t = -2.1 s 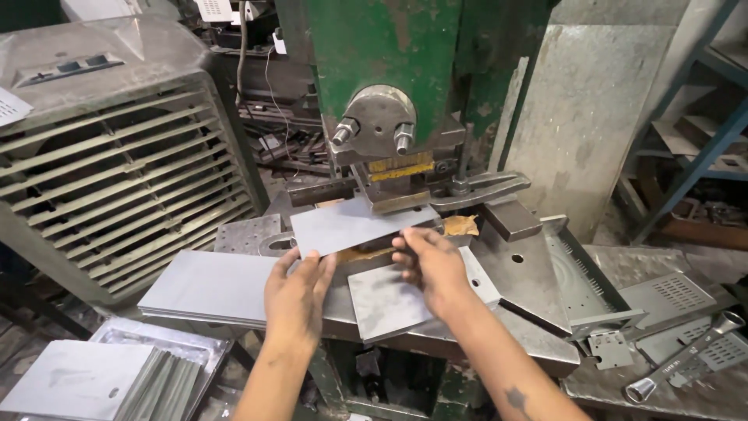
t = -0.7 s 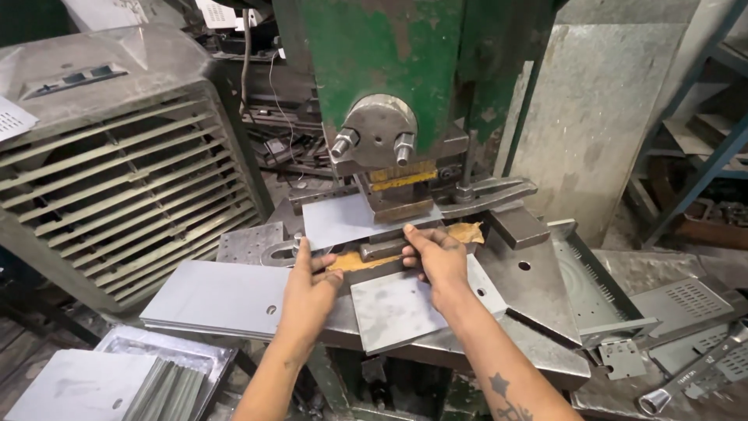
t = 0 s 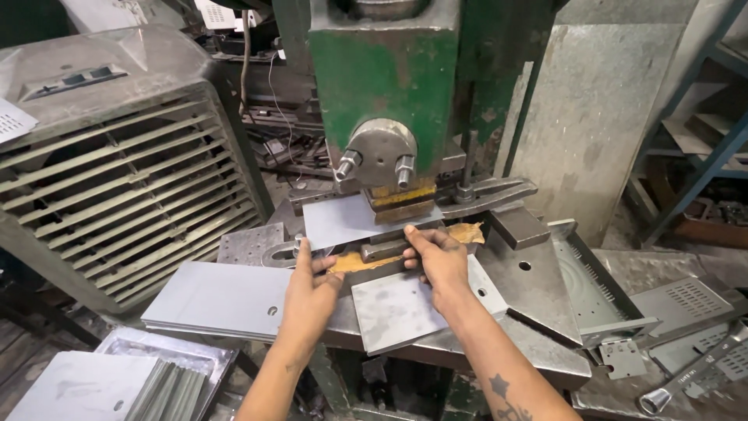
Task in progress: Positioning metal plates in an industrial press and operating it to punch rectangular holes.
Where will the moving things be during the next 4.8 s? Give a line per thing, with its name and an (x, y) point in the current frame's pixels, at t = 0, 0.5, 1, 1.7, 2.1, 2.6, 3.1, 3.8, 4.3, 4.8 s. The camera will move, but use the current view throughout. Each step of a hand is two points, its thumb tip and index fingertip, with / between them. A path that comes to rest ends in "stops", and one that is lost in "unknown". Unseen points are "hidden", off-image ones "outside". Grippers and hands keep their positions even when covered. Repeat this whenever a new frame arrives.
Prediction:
grey metal plate: (368, 219) (366, 217) (429, 294) (430, 299) (427, 296) (423, 296) (424, 296) (409, 307) stops
left hand: (337, 278)/(302, 243) (304, 236)/(313, 239) (355, 330)/(357, 324) (375, 340)/(359, 324) (372, 342)/(352, 330) (367, 348)/(355, 337) (369, 350)/(357, 335) (276, 318)/(263, 292) (178, 330)/(135, 322) (118, 356)/(134, 358)
right hand: (408, 229)/(410, 243) (419, 250)/(412, 255) (480, 309)/(475, 316) (487, 317)/(496, 285) (484, 312)/(491, 282) (488, 316)/(492, 285) (492, 313)/(493, 288) (497, 303)/(496, 288) (498, 302)/(494, 292) (525, 294)/(514, 293)

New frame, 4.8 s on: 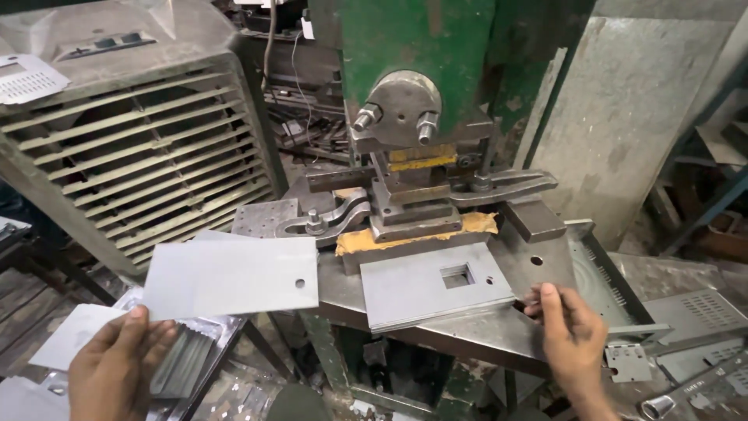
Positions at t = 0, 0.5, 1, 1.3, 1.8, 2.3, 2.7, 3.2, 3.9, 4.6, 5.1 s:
grey metal plate: (231, 277) (382, 235) (382, 202) (386, 201) (386, 202) (388, 203) (388, 203) (404, 237) (435, 286) stops
grey metal plate: hidden (229, 272) (229, 272) (229, 272) (229, 272) (229, 272) (229, 272) (229, 272) (229, 272) (234, 275) (200, 269)
left hand: (136, 314)/(150, 318) (304, 261)/(313, 263) (334, 245)/(316, 219) (340, 245)/(317, 219) (344, 239)/(316, 221) (346, 241)/(324, 218) (344, 238)/(322, 217) (335, 259)/(341, 261) (291, 280)/(274, 261) (153, 301)/(163, 310) (98, 278)/(115, 289)
right hand: (542, 292)/(530, 290) (418, 265)/(408, 266) (420, 215)/(422, 227) (423, 214)/(424, 225) (423, 215)/(425, 228) (426, 215)/(426, 228) (427, 215)/(429, 229) (442, 257)/(438, 263) (468, 304)/(467, 330) (471, 307)/(472, 338) (477, 310)/(473, 339)

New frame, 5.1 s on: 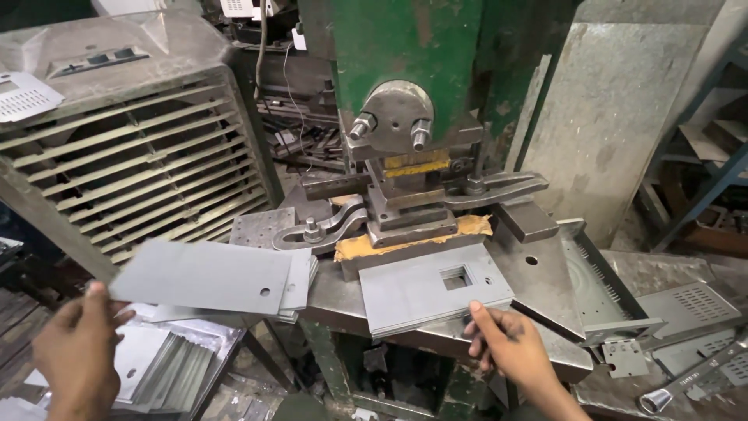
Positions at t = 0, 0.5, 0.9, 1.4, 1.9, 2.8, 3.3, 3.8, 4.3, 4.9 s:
grey metal plate: (201, 277) (357, 251) (376, 210) (375, 207) (380, 207) (382, 205) (384, 205) (384, 205) (426, 272) (436, 287)
left hand: (100, 289)/(116, 300) (263, 270)/(278, 274) (315, 244)/(318, 239) (318, 245)/(312, 235) (334, 260)/(313, 231) (331, 260)/(317, 231) (333, 256)/(317, 228) (321, 231)/(324, 234) (357, 312)/(353, 312) (391, 336)/(365, 306)
right hand: (475, 307)/(472, 337) (429, 305)/(416, 305) (414, 227)/(409, 231) (416, 219)/(412, 227) (420, 217)/(417, 227) (421, 218)/(418, 231) (423, 222)/(420, 233) (423, 232)/(415, 235) (466, 288)/(457, 295) (485, 303)/(514, 273)

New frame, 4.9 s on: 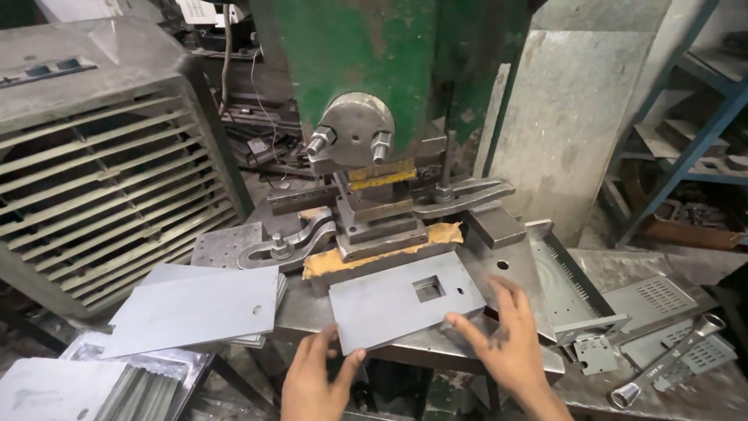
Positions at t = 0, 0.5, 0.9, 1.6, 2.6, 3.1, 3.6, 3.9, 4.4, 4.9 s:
left hand: (362, 353)/(334, 323) (352, 350)/(328, 329) (370, 355)/(338, 333) (366, 353)/(339, 330) (364, 354)/(327, 333) (362, 364)/(324, 329) (371, 369)/(332, 321) (365, 345)/(330, 322) (362, 351)/(332, 323) (214, 372)/(223, 369)
right hand: (455, 314)/(482, 280) (447, 323)/(472, 279) (448, 328)/(478, 279) (454, 323)/(471, 280) (451, 333)/(474, 278) (448, 337)/(468, 280) (450, 330)/(476, 277) (452, 325)/(468, 281) (466, 321)/(472, 288) (470, 311)/(471, 290)

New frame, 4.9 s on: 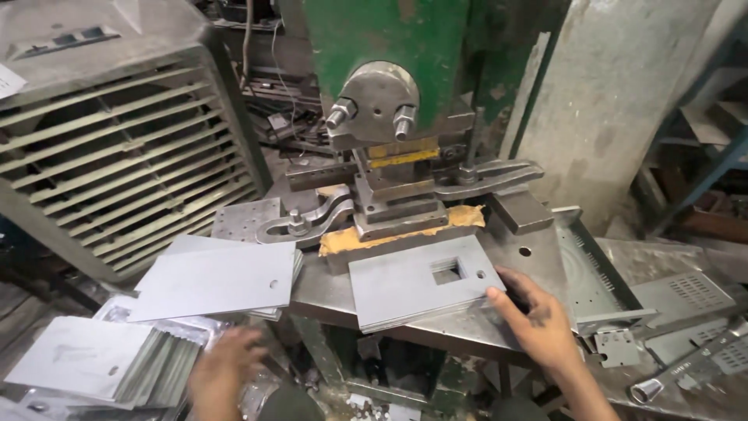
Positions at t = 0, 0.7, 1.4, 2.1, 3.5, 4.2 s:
grey metal plate: (216, 280) (203, 280) (337, 250) (364, 198) (363, 191) (369, 218)
left hand: (235, 335)/(243, 333) (114, 318)/(141, 325) (255, 269)/(258, 275) (312, 235)/(293, 212) (312, 254)/(298, 211) (289, 258)/(296, 249)
right hand: (490, 293)/(492, 272) (491, 290)/(490, 272) (425, 288)/(417, 278) (410, 208)/(411, 219) (414, 207)/(412, 219) (403, 220)/(408, 226)

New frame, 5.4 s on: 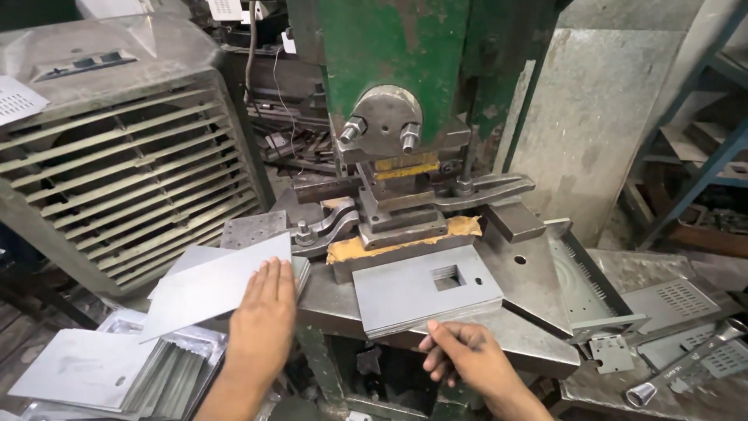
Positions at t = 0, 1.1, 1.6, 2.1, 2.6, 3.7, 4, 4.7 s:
grey metal plate: (219, 287) (326, 298) (374, 246) (366, 210) (369, 209) stops
left hand: (292, 289)/(282, 262) (417, 330)/(387, 281) (317, 273)/(286, 260) (306, 236)/(320, 241) stops
right hand: (435, 324)/(427, 352) (389, 359)/(398, 322) (443, 254)/(435, 251) (419, 222)/(418, 229) (423, 220)/(424, 228) (425, 219)/(427, 231) stops

